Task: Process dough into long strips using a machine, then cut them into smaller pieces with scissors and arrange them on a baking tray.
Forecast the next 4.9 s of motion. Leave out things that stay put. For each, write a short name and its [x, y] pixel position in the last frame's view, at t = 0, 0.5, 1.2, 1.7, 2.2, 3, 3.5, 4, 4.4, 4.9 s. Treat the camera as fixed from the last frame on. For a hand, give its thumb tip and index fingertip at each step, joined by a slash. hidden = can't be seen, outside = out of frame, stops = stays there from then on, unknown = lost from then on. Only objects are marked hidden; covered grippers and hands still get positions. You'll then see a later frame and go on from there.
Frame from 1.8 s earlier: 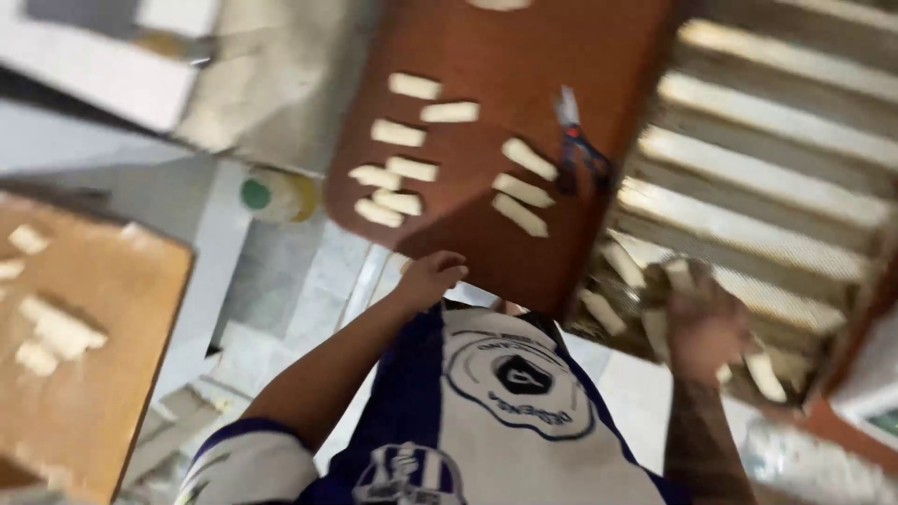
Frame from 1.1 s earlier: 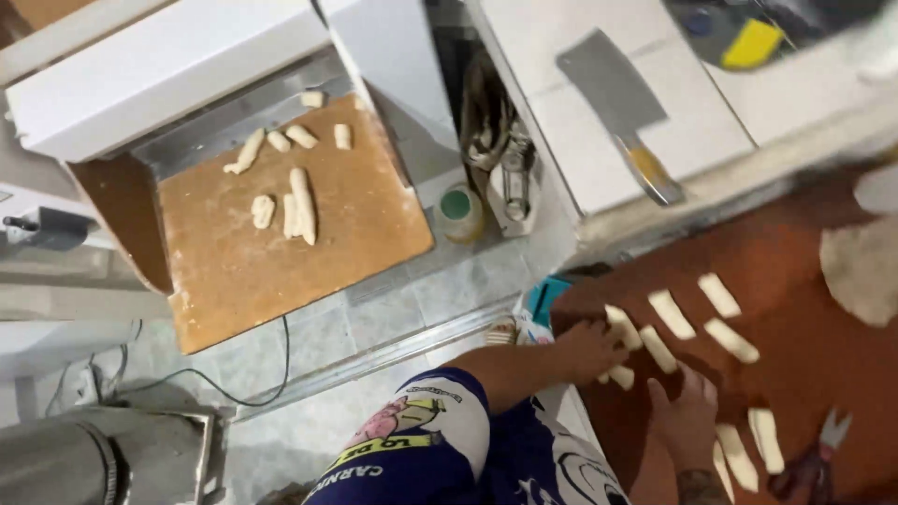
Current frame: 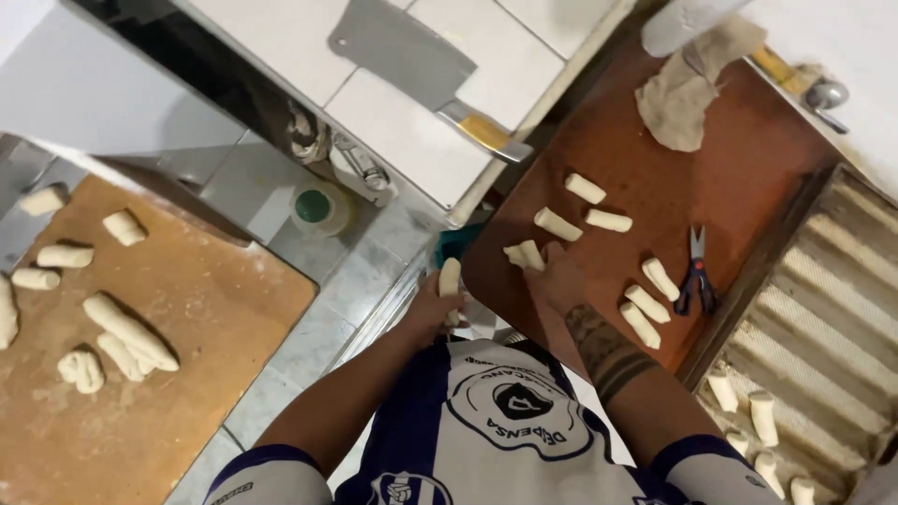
short dough roll: [533, 255] [579, 310] [790, 427] [803, 434] stops
short dough roll: [515, 255] [543, 301] [628, 376] [760, 443] [825, 474] [835, 454] stops
short dough roll: [449, 278] [527, 276] [632, 358] [778, 423] [762, 428] [762, 411] [783, 405] [742, 331] [743, 335] [745, 339]
short dough roll: hidden hidden [614, 371] [751, 435] [736, 442] [747, 440] [694, 400] [663, 408] [683, 398] [790, 388]
left hand: [470, 300]/[458, 277] [543, 299]/[531, 275] [621, 375]/[605, 350] [754, 441]/[739, 409] [741, 448]/[723, 418] [748, 417]/[724, 398] [699, 398]/[679, 392] [665, 405]/[655, 406] [693, 399]/[672, 389] [722, 414]/[691, 395]
right hand: [529, 267]/[545, 263] [564, 321]/[577, 318] [780, 438]/[803, 429] [768, 448]/[753, 416] [830, 462]/[821, 455] [750, 449]/[756, 428] [758, 407]/[756, 400] [733, 335]/[741, 330] [739, 354]/[734, 331] [774, 394]/[780, 370]

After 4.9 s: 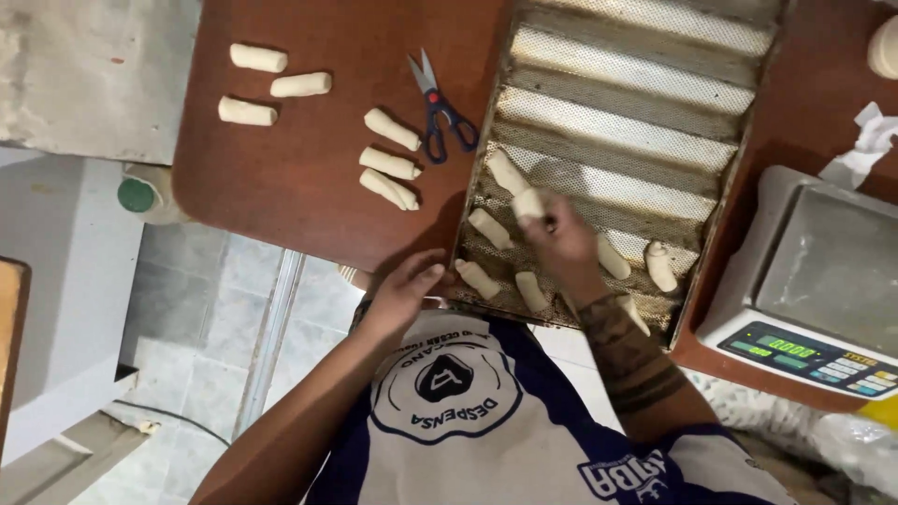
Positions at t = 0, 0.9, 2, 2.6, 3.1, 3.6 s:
short dough roll: [529, 209] [571, 188] stops
short dough roll: [390, 164] [390, 164] [571, 223] [641, 200] stops
short dough roll: [389, 189] [389, 189] [330, 269] [451, 260] [623, 223] [662, 206]
left hand: [442, 263]/[442, 254] [325, 285]/[336, 279] [349, 256]/[347, 266] [475, 257]/[456, 251] [466, 265]/[463, 265] [424, 281]/[426, 281]
right hand: [511, 223]/[530, 194] [428, 210]/[436, 178] [570, 248]/[587, 230] [560, 240]/[570, 220] [634, 236]/[639, 223] [670, 224]/[688, 213]

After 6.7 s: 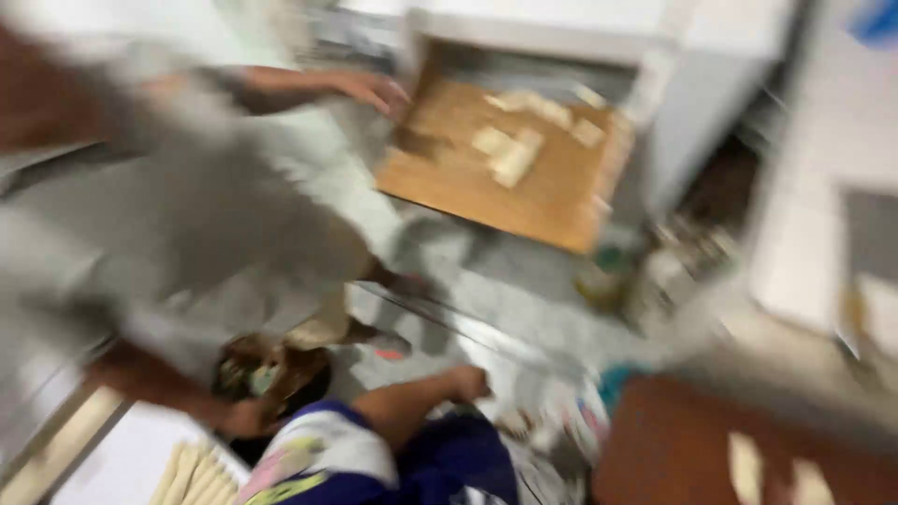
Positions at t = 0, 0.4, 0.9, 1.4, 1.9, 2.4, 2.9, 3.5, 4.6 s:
short dough roll: hidden hidden [546, 421] [572, 483] outside outside outside outside outside
short dough roll: hidden [794, 473] [699, 477] outside outside outside stops
short dough roll: [810, 484] [786, 446] [696, 442] [601, 490] outside outside outside hidden outside
short dough roll: [745, 469] [745, 469] [662, 429] [611, 456] outside outside outside outside outside
left hand: [489, 388]/[478, 382] [444, 396]/[434, 394] [591, 401]/[597, 393] [608, 479]/[609, 469] outside outside outside outside outside
right hand: [773, 476]/[805, 490] [755, 456]/[780, 463] [660, 445]/[678, 444] outside outside outside outside outside outside

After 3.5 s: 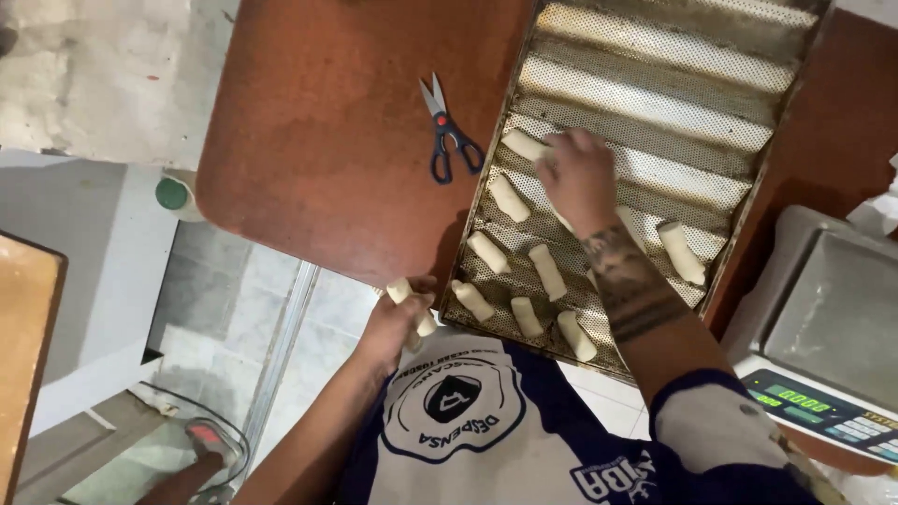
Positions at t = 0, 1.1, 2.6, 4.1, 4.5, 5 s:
short dough roll: [422, 323] [437, 308] [447, 290] [697, 173] hidden hidden
short dough roll: [401, 292] [413, 275] [633, 167] [625, 169] hidden hidden
left hand: [433, 295]/[435, 281] [445, 262]/[450, 264] [448, 265]/[454, 240] [381, 298]/[373, 277] [346, 293]/[342, 283] [237, 302]/[248, 300]
right hand: [539, 165]/[548, 140] [569, 169]/[600, 145] [613, 193]/[623, 186] [668, 189]/[677, 169] [609, 121]/[572, 104] unknown

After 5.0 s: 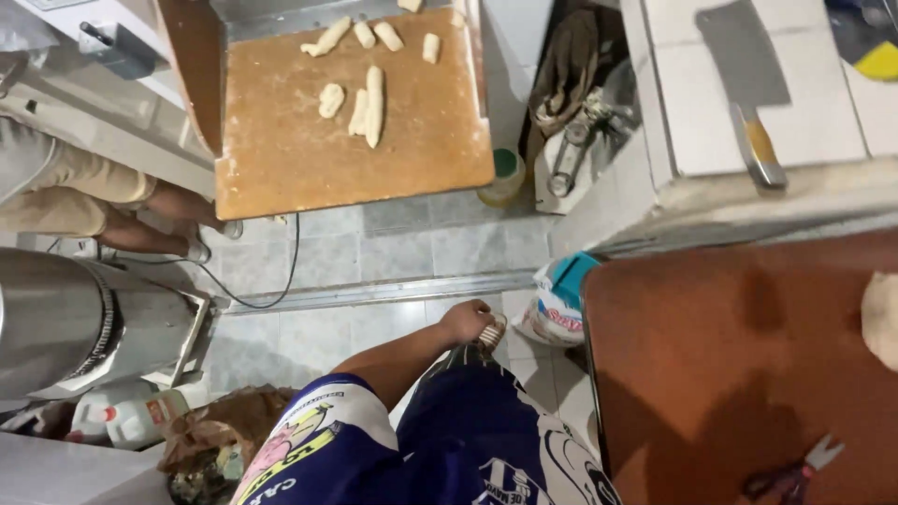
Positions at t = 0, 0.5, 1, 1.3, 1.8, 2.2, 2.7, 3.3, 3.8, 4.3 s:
long dough roll: [375, 105] [375, 105] [375, 105] [370, 115] [359, 137] [396, 99] [359, 87] [382, 114] [387, 125] [321, 91]
small dough scrap: [358, 112] [358, 112] [374, 115] [359, 131] [349, 152] [374, 152] [342, 165] stops
left hand: [493, 315]/[486, 311] [455, 291]/[452, 297] [381, 127]/[377, 103] [374, 145]/[365, 141] [368, 170]/[355, 166] [377, 174]/[364, 168] [365, 125]/[366, 70] [387, 157]/[397, 141] [399, 162]/[397, 160] [390, 159]/[382, 176]

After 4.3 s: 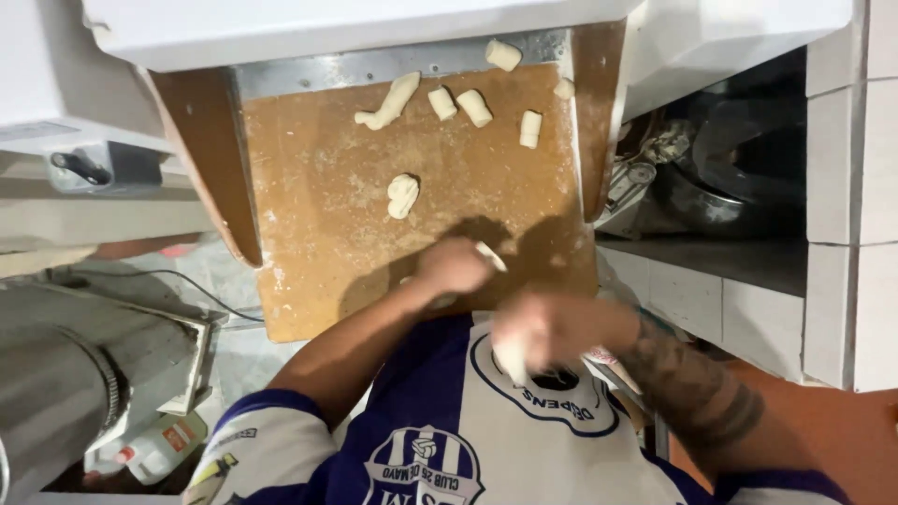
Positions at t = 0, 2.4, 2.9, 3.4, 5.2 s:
long dough roll: [511, 356] hidden hidden outside hidden

